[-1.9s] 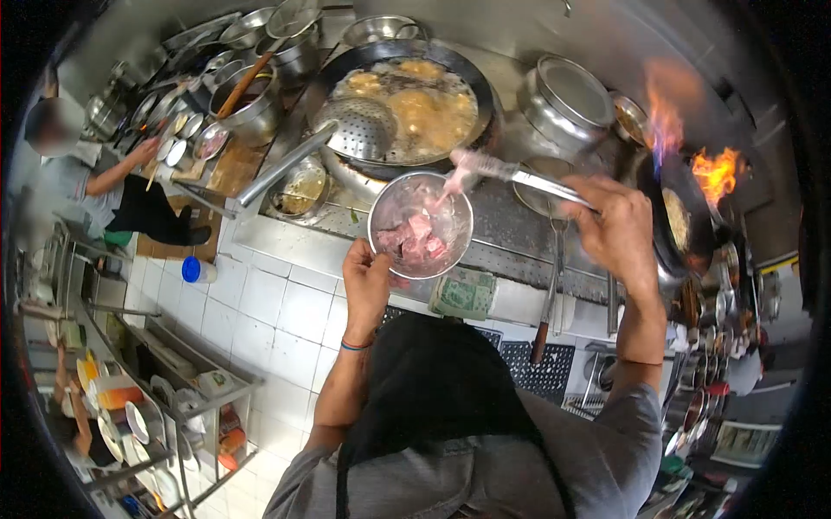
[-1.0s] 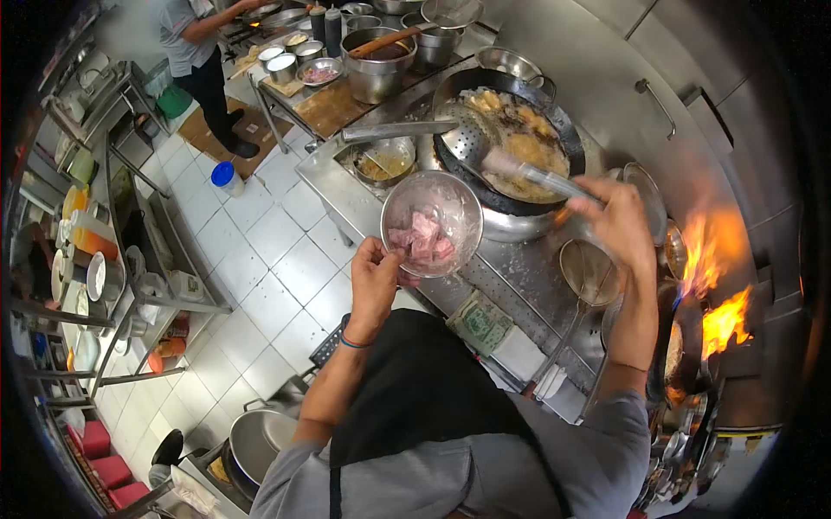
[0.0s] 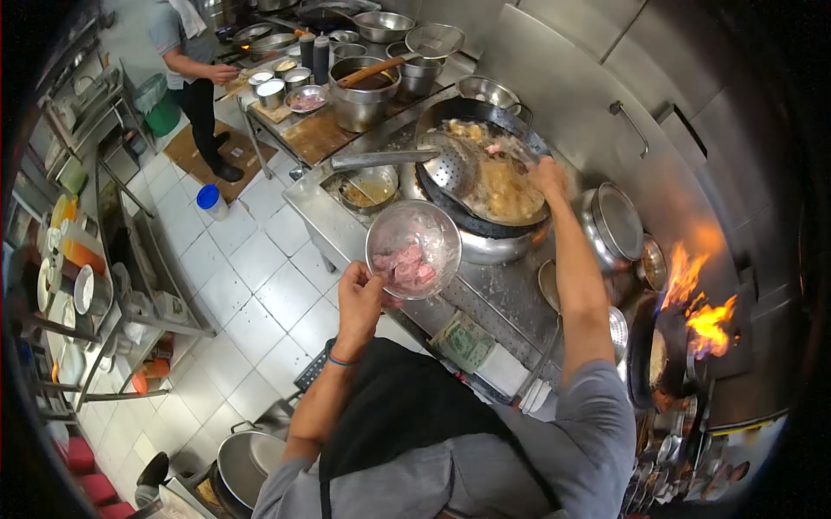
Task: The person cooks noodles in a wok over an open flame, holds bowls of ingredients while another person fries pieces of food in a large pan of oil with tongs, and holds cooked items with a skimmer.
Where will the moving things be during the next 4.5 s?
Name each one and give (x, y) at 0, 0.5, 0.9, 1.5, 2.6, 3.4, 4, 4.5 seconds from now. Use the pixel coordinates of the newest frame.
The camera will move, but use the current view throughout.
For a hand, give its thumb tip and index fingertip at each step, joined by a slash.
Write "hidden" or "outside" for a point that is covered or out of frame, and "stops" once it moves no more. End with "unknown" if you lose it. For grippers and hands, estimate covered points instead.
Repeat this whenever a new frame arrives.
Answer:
metal tongs: (519, 156) (483, 244) (548, 219) (521, 203) (540, 159) (542, 168) (486, 210) (520, 202)
steel bowl with batter residue: (413, 249) (417, 228) (407, 230) (394, 227) (399, 219) (398, 229) stops
left hand: (383, 273)/(377, 278) (388, 259)/(378, 269) (382, 258)/(376, 265) (373, 259)/(366, 269) stops
right hand: (532, 163)/(542, 161) (520, 257)/(522, 240) (563, 237)/(568, 222) (543, 219)/(548, 204) (554, 183)/(561, 175) (561, 186)/(566, 175) (523, 222)/(523, 205) (547, 218)/(547, 203)

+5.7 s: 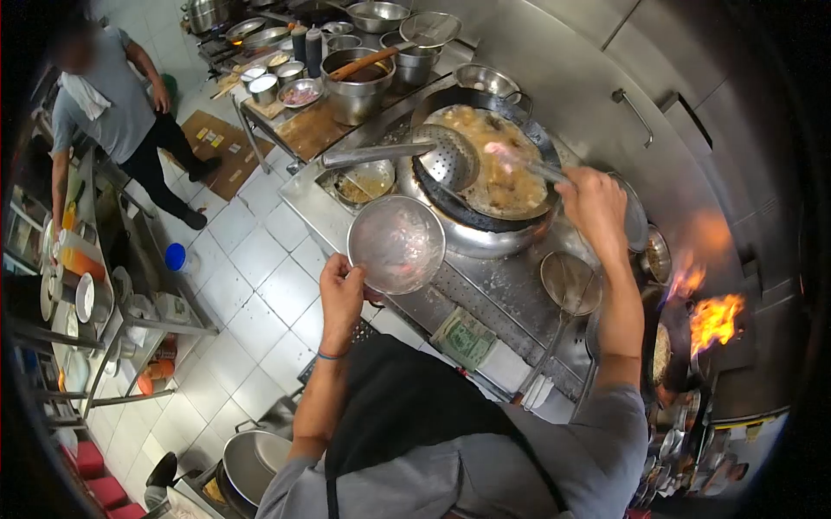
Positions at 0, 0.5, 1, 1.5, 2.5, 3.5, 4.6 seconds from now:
metal tongs: (540, 169) (561, 169) hidden hidden hidden hidden hidden
steel bowl with batter residue: (396, 244) (377, 260) (244, 306) (264, 280) (287, 394) outside outside
left hand: (362, 263)/(356, 272) (348, 279)/(340, 291) (247, 339)/(248, 345) (262, 310)/(260, 318) (273, 436)/(278, 440) outside outside
right hand: (568, 187)/(567, 175) (573, 175)/(582, 175) (626, 224)/(630, 224) (629, 231)/(631, 233) (605, 241)/(611, 242) (400, 333)/(405, 314) (377, 338)/(381, 318)

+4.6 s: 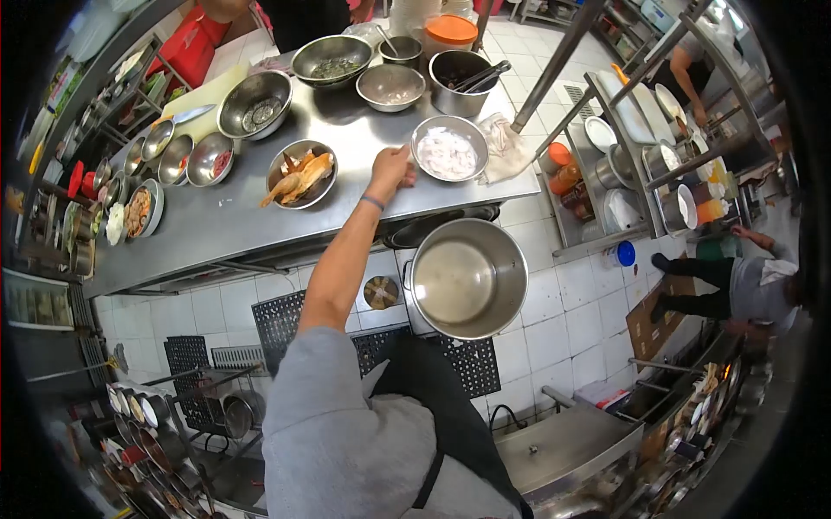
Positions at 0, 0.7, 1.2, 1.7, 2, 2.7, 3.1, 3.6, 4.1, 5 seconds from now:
perforated steel skimmer: outside outside outside outside outside outside outside outside outside (636, 506)
shiny steel bowl: (303, 174) (470, 322) (562, 400) (543, 507) stops
large chicken leg piece: (300, 179) (466, 323) (562, 400) (545, 509) stops
small chicken piece: (295, 161) (479, 318) (575, 397) (542, 509) stops
left hand: (403, 148)/(404, 155) (391, 249)/(386, 237) (543, 391)/(553, 379) (548, 492)/(550, 487) (547, 492)/(546, 483) (631, 494)/(633, 501) (636, 500)/(638, 509) (643, 501)/(644, 513) (643, 504)/(644, 512) (612, 490)/(612, 489)
right hand: (532, 459)/(537, 463) (484, 510)/outside (492, 518)/outside outside outside outside outside outside outside outside

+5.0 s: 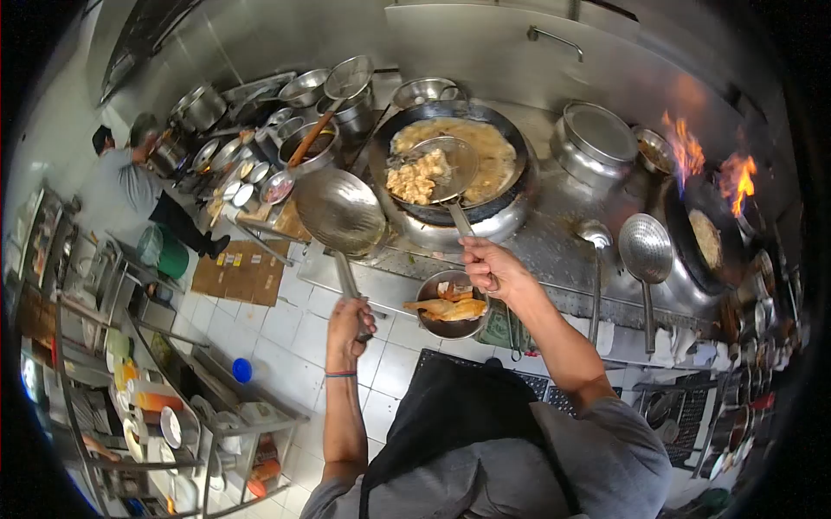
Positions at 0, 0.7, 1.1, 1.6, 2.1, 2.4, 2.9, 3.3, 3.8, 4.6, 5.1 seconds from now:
wire mesh strainer: (438, 170) (368, 167) (395, 117) (455, 156) (447, 161) (447, 161) (447, 161) (481, 112) (496, 151) (471, 149) (439, 117)
perforated steel skimmer: (340, 211) (343, 221) (344, 214) (323, 207) (316, 201) (316, 207) (350, 228) stops
small steel bowl with oil: (363, 232) (363, 232) (363, 232) (363, 232) (367, 231) (343, 235) hidden hidden hidden hidden hidden
batch of golden fried pieces: (415, 178) (349, 207) (347, 220) (326, 213) (318, 207) (316, 213) (350, 232) (357, 230) stops
left hand: (361, 299)/(362, 299) (353, 298)/(359, 297) (339, 287)/(347, 288) (312, 272)/(321, 273) (303, 257)/(310, 258) (306, 265)/(312, 267) (340, 297)/(348, 295) (327, 334)/(334, 336) (360, 389)/(361, 392) (369, 400)/(369, 401) (365, 400)/(365, 401)
right hand: (468, 250)/(465, 241) (433, 284)/(427, 269) (460, 257)/(455, 241) (470, 241)/(472, 224) (350, 244)/(357, 240) (352, 232)/(365, 231) (483, 232)/(494, 211) (532, 217)/(534, 207) (503, 225)/(503, 221) (512, 228)/(507, 224) (501, 226)/(494, 215)

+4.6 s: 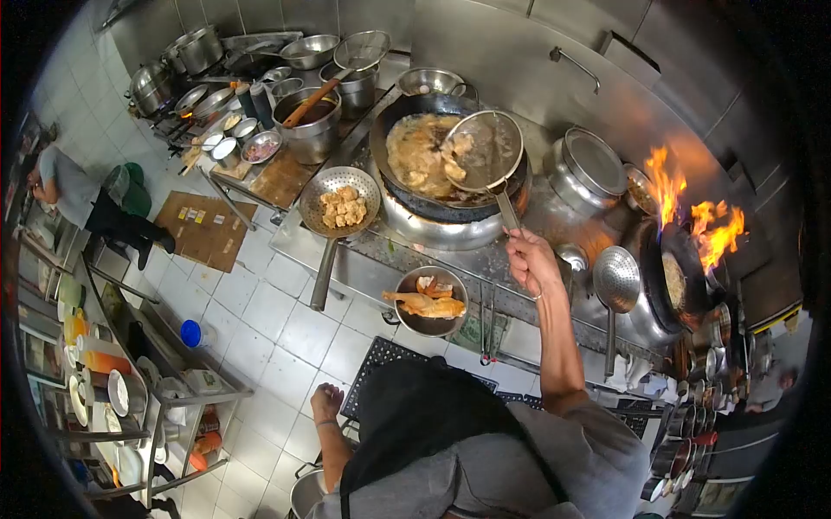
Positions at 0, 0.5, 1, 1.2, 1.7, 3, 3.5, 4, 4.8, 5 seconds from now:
wire mesh strainer: (482, 152) (458, 112) (430, 130) (436, 112) (444, 123) (508, 144) (451, 154) (483, 148) (467, 105) (455, 131)
left hand: (325, 384)/(326, 385) (321, 384)/(322, 385) (320, 381)/(320, 383) (317, 382)/(318, 382) (324, 381)/(326, 382) (320, 381)/(323, 380) (309, 369)/(312, 370) (321, 377)/(322, 377) (317, 375)/(319, 375) (321, 373)/(324, 370)
right hand: (513, 238)/(509, 233) (504, 235)/(497, 222) (479, 230)/(473, 224) (484, 228)/(479, 220) (483, 211)/(479, 213) (520, 220)/(518, 217) (494, 232)/(486, 227) (516, 238)/(511, 232) (505, 225)/(499, 216) (498, 233)/(492, 228)

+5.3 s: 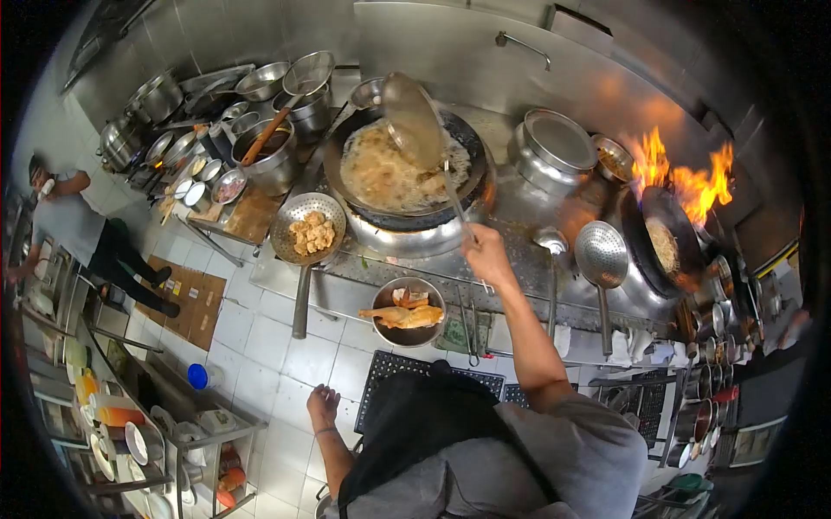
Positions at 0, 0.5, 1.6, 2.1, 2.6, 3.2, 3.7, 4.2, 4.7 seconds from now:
wire mesh strainer: (414, 121) (520, 164) (525, 223) stops
shiny steel bowl: (408, 311) (408, 311) (388, 270) (358, 283) (336, 296) (422, 290) (398, 301) (349, 346) (442, 310)
large chicken leg piece: (406, 317) (406, 317) (386, 258) (336, 157) hidden hidden hidden hidden hidden
small chicken piece: (410, 298) (410, 298) hidden (365, 292) (341, 304) (414, 298) (434, 181) hidden hidden
left hand: (321, 386)/(323, 384) (350, 361)/(354, 359) (370, 295)/(366, 293) (343, 310)/(343, 303) (324, 325)/(321, 325) (396, 311)/(388, 315) (378, 326)/(372, 324) (327, 375)/(323, 379) (404, 318)/(398, 323)
right hand: (465, 238)/(459, 237) (535, 287)/(541, 270) (390, 230)/(391, 227) (333, 133)/(341, 130) (373, 158)/(369, 156) (418, 304)/(417, 284) (435, 178)/(430, 158) (620, 252)/(626, 247) (466, 327)/(464, 317)

